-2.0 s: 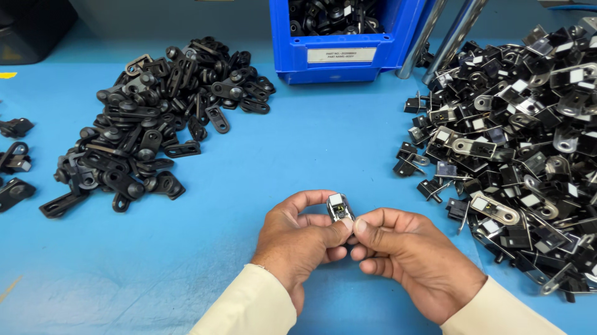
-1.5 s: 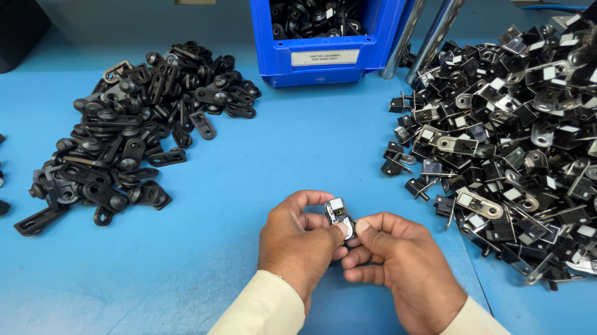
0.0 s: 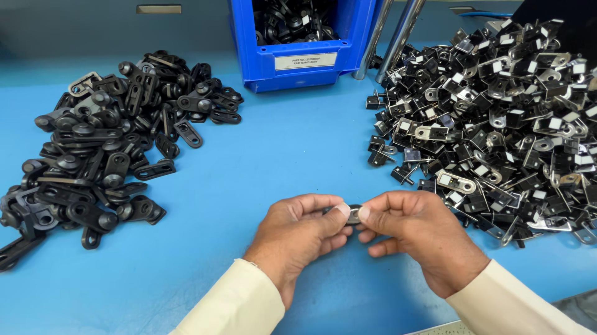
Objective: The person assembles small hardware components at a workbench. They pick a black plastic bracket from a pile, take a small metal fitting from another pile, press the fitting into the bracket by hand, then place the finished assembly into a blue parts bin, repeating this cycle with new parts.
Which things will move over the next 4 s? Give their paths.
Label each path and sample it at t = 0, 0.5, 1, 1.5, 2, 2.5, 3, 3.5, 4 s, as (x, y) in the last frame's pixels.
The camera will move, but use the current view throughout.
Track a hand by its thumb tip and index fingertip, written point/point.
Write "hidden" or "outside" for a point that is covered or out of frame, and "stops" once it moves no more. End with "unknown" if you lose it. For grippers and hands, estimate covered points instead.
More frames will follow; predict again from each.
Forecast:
black bracket with metal fitting: (352, 214) (347, 203) (334, 198) (352, 197) (347, 212) (349, 202) (341, 195) (336, 197) (338, 201)
left hand: (347, 207)/(344, 205) (339, 194)/(341, 203) (338, 191)/(332, 195) (360, 197)/(346, 196) (339, 191)/(348, 211) (344, 192)/(351, 206) (333, 186)/(344, 204) (339, 192)/(338, 202) (335, 194)/(345, 209)
right hand: (364, 212)/(361, 224) (368, 201)/(356, 216) (365, 218)/(351, 225) (366, 202)/(360, 214) (357, 194)/(352, 196) (357, 207)/(353, 216) (354, 208)/(353, 220) (358, 209)/(354, 213) (359, 212)/(353, 220)

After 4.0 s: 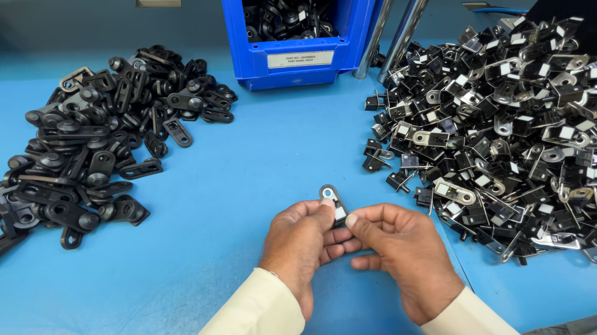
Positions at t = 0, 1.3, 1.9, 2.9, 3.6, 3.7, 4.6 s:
black bracket with metal fitting: (333, 205) (301, 38) hidden hidden hidden hidden hidden
black plastic bracket: (141, 168) (141, 168) (141, 168) (303, 212) (317, 220) (316, 220) (317, 215)
metal fitting with white square: (397, 181) (397, 181) (397, 181) (344, 169) (330, 206) (328, 208) (325, 211)
left hand: (329, 198)/(340, 213) (278, 226)/(270, 211) (127, 186)/(116, 161) (302, 199)/(294, 207) (311, 209)/(307, 220) (309, 210)/(307, 222) (315, 224)/(305, 227)
right hand: (354, 217)/(348, 225) (344, 65)/(344, 64) (341, 210)/(337, 208) (354, 181)/(356, 147) (334, 213)/(341, 193) (330, 216)/(336, 193) (325, 219)/(329, 199)

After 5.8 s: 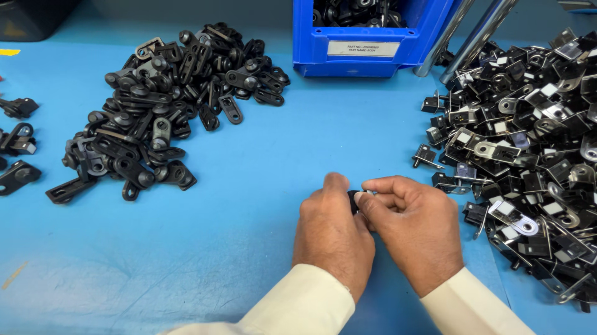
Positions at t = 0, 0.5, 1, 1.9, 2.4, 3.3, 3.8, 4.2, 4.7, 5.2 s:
black plastic bracket: (354, 200) (363, 218) (359, 218) (361, 208) (365, 207) (367, 199) (390, 206) (381, 206) stops
metal fitting with white square: (367, 195) (364, 211) (360, 213) (362, 203) (364, 202) (366, 195) (390, 208) (387, 207) (384, 205) (388, 197)
left hand: (356, 213)/(345, 194) (367, 219)/(363, 191) (360, 224)/(355, 200) (366, 212)/(359, 189) (372, 214)/(357, 191) (374, 200)/(349, 192) (380, 195)/(384, 203) (380, 200)/(371, 195) (377, 200)/(368, 195) (384, 220)/(371, 180)
right hand: (365, 198)/(368, 188) (377, 201)/(378, 221) (377, 209)/(373, 220) (383, 212)/(367, 228) (381, 224)/(384, 215) (388, 216)/(378, 219) (400, 214)/(394, 221) (405, 217)/(389, 219) (393, 213)/(386, 227) (412, 208)/(398, 206)

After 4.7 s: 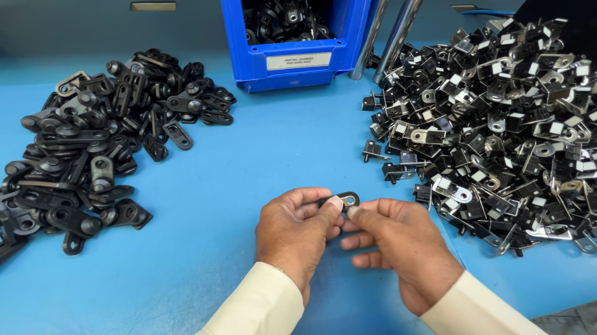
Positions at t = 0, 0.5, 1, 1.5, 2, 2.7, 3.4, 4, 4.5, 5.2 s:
black plastic bracket: (341, 202) (345, 201) (316, 118) hidden hidden hidden hidden hidden hidden hidden
metal fitting with white square: (346, 202) (349, 194) (319, 115) hidden hidden hidden hidden hidden hidden hidden
black plastic bracket: (178, 136) (178, 136) (178, 136) (178, 136) (170, 140) (284, 207) (291, 239) (306, 227) (306, 224) (314, 220)
metal fitting with white square: (373, 151) (373, 151) (373, 151) (373, 151) (373, 151) (338, 177) (320, 210) (315, 218) (313, 223) (316, 207)
left hand: (339, 199)/(330, 196) (348, 216)/(330, 181) (288, 229)/(277, 205) (114, 198)/(110, 183) (167, 159)/(160, 139) (273, 203)/(262, 205) (280, 226)/(284, 210) (290, 218)/(293, 218) (298, 227)/(288, 226) (308, 209)/(300, 203)
right hand: (355, 208)/(352, 223) (371, 199)/(359, 200) (342, 108)/(339, 109) (357, 229)/(351, 220) (357, 221)/(348, 213) (342, 183)/(344, 165) (326, 220)/(322, 200) (317, 231)/(315, 195) (316, 235)/(305, 209) (317, 212)/(313, 198)

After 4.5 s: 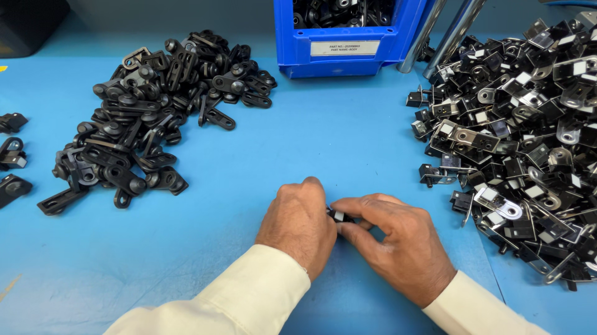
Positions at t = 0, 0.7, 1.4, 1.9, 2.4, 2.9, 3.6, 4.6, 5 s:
black plastic bracket: (330, 215) (340, 212) (338, 213) (336, 209) (335, 208) (327, 199) (336, 216) (345, 209) (349, 195)
metal fitting with white square: (338, 215) (343, 200) (342, 201) (343, 202) (341, 204) (335, 195) (337, 210) (346, 203) (347, 191)
left hand: (323, 217)/(313, 215) (336, 202)/(328, 194) (319, 201)/(308, 188) (341, 211)/(314, 189) (333, 205)/(315, 198) (338, 212)/(325, 193) (343, 222)/(334, 201) (352, 208)/(339, 191) (352, 200)/(336, 185)
right hand: (340, 228)/(333, 201) (344, 206)/(342, 191) (339, 206)/(344, 199) (345, 198)/(344, 196) (344, 194)/(341, 193) (337, 195)/(336, 185) (351, 203)/(346, 217) (364, 212)/(355, 219) (368, 214)/(365, 225)

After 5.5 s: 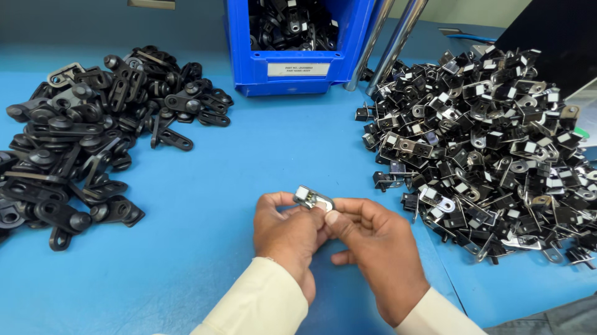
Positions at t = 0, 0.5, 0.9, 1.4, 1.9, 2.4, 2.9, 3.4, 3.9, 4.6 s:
black plastic bracket: (314, 201) (331, 207) (325, 210) (335, 211) (313, 200) (335, 206) (309, 105) hidden hidden hidden
metal fitting with white square: (312, 198) (332, 207) (334, 212) (334, 213) (315, 198) (336, 202) (310, 102) hidden hidden hidden
black plastic bracket: (124, 211) (124, 211) (124, 211) (124, 211) (124, 211) (124, 211) (124, 211) (135, 208) (144, 206) (286, 199)
left hand: (321, 201)/(297, 195) (321, 197)/(325, 205) (325, 209)/(315, 204) (323, 199)/(329, 213) (305, 188)/(309, 202) (325, 224)/(312, 193) (273, 234)/(270, 221) (138, 230)/(138, 224) (115, 195)/(110, 183) (287, 212)/(287, 201)
right hand: (334, 219)/(329, 216) (350, 201)/(344, 212) (345, 218)/(337, 219) (346, 206)/(342, 220) (353, 213)/(347, 215) (356, 205)/(351, 206) (331, 110)/(327, 103) (325, 240)/(316, 227) (316, 249)/(303, 237) (374, 182)/(377, 168)

